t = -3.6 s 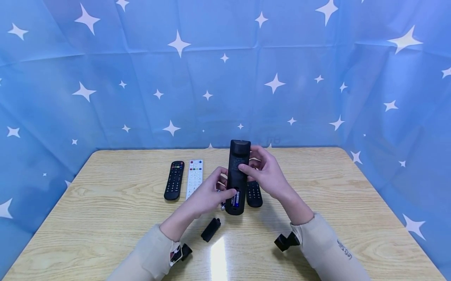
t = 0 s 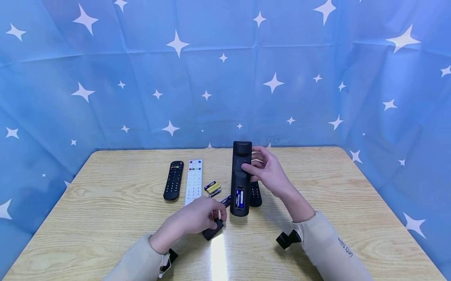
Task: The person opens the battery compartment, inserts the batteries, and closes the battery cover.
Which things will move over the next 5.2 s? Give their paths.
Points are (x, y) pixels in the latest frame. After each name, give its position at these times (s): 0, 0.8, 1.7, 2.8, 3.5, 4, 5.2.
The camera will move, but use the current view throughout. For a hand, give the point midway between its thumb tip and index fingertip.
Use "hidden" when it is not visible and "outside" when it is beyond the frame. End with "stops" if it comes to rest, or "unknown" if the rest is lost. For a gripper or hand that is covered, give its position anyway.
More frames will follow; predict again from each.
rectangular black battery cover: (213, 229) (226, 226) (235, 200) stops
left hand: (225, 225) (237, 220) (242, 199) (245, 196) (243, 194) (240, 189) (239, 185)

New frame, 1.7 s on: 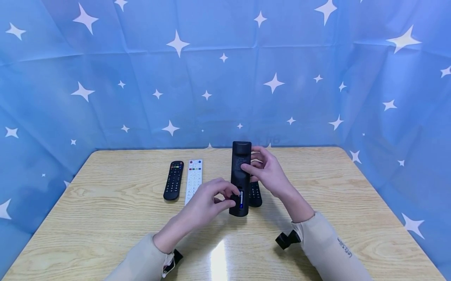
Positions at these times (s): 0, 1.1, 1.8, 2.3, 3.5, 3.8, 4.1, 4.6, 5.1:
left hand: (243, 199) (245, 196) (243, 194) (240, 189) (240, 185) (240, 185) (244, 187) stops

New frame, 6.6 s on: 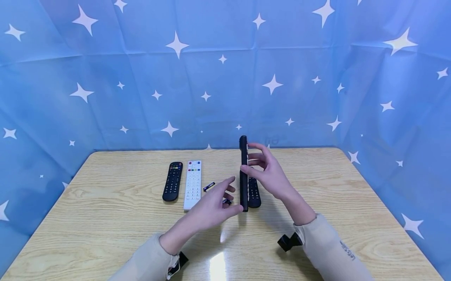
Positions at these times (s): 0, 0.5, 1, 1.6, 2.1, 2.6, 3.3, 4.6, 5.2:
long black remote control: (244, 174) (256, 175) (265, 177) (272, 183) (276, 186) (278, 183) stops
short rounded black remote control: (253, 190) (253, 190) (253, 190) (253, 190) (253, 190) (253, 190) (249, 188) (246, 185) (241, 180)
left hand: (245, 191) (246, 200) (245, 206) (246, 210) (246, 210) (246, 211) (247, 211) (246, 211) (242, 200)
right hand: (250, 156) (257, 156) (264, 158) (270, 167) (273, 171) (272, 169) (252, 172) (249, 171) (244, 165)

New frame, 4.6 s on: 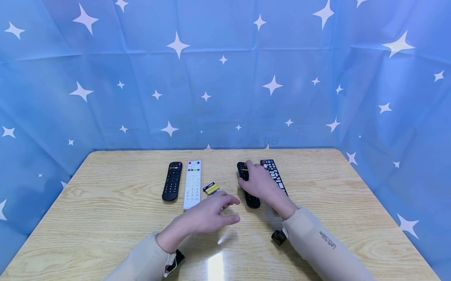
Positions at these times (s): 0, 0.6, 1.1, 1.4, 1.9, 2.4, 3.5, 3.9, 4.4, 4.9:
short rounded black remote control: (247, 185) (242, 179) (235, 176) (235, 174) (233, 173) (233, 175) (239, 175) (239, 176) (237, 178) (235, 180)
left hand: (245, 211) (242, 200) (242, 193) (240, 193) (236, 193) (234, 192) (242, 189) (242, 192) stops
right hand: (248, 171) (244, 165) (240, 162) (241, 159) (241, 157) (244, 158) (248, 158) (248, 159) (246, 161) (243, 164)

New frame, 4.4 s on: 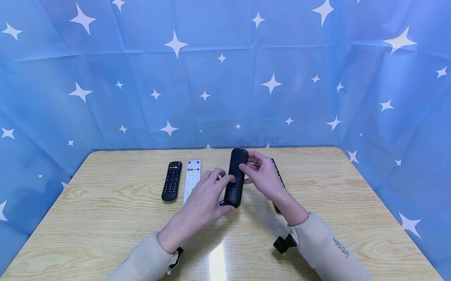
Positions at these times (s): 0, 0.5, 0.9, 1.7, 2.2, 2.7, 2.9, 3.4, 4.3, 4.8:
rounded ribbed black battery cover: (233, 194) (232, 196) (232, 196) (231, 197) (230, 196) (230, 198) (230, 199) (227, 212) (210, 221) (209, 221)
left hand: (240, 195) (240, 193) (239, 192) (238, 194) (238, 192) (238, 192) (240, 193) (238, 207) (220, 216) (219, 216)
right hand: (245, 161) (242, 163) (240, 164) (240, 166) (241, 163) (243, 160) (243, 161) (249, 157) (255, 155) (254, 155)

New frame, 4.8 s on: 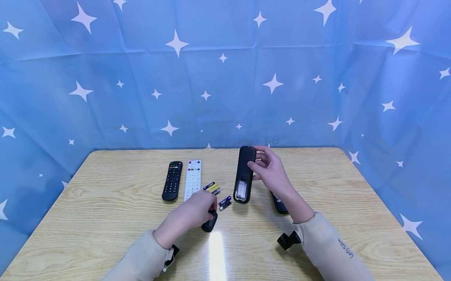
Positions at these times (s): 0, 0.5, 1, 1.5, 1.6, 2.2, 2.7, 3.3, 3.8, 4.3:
blue battery: (225, 205) (225, 205) (225, 205) (228, 203) (228, 204) (229, 207) (229, 203) (234, 195) stops
left hand: (219, 216) (227, 205) (231, 203) (232, 208) (232, 208) (233, 210) (234, 206) (240, 199) stops

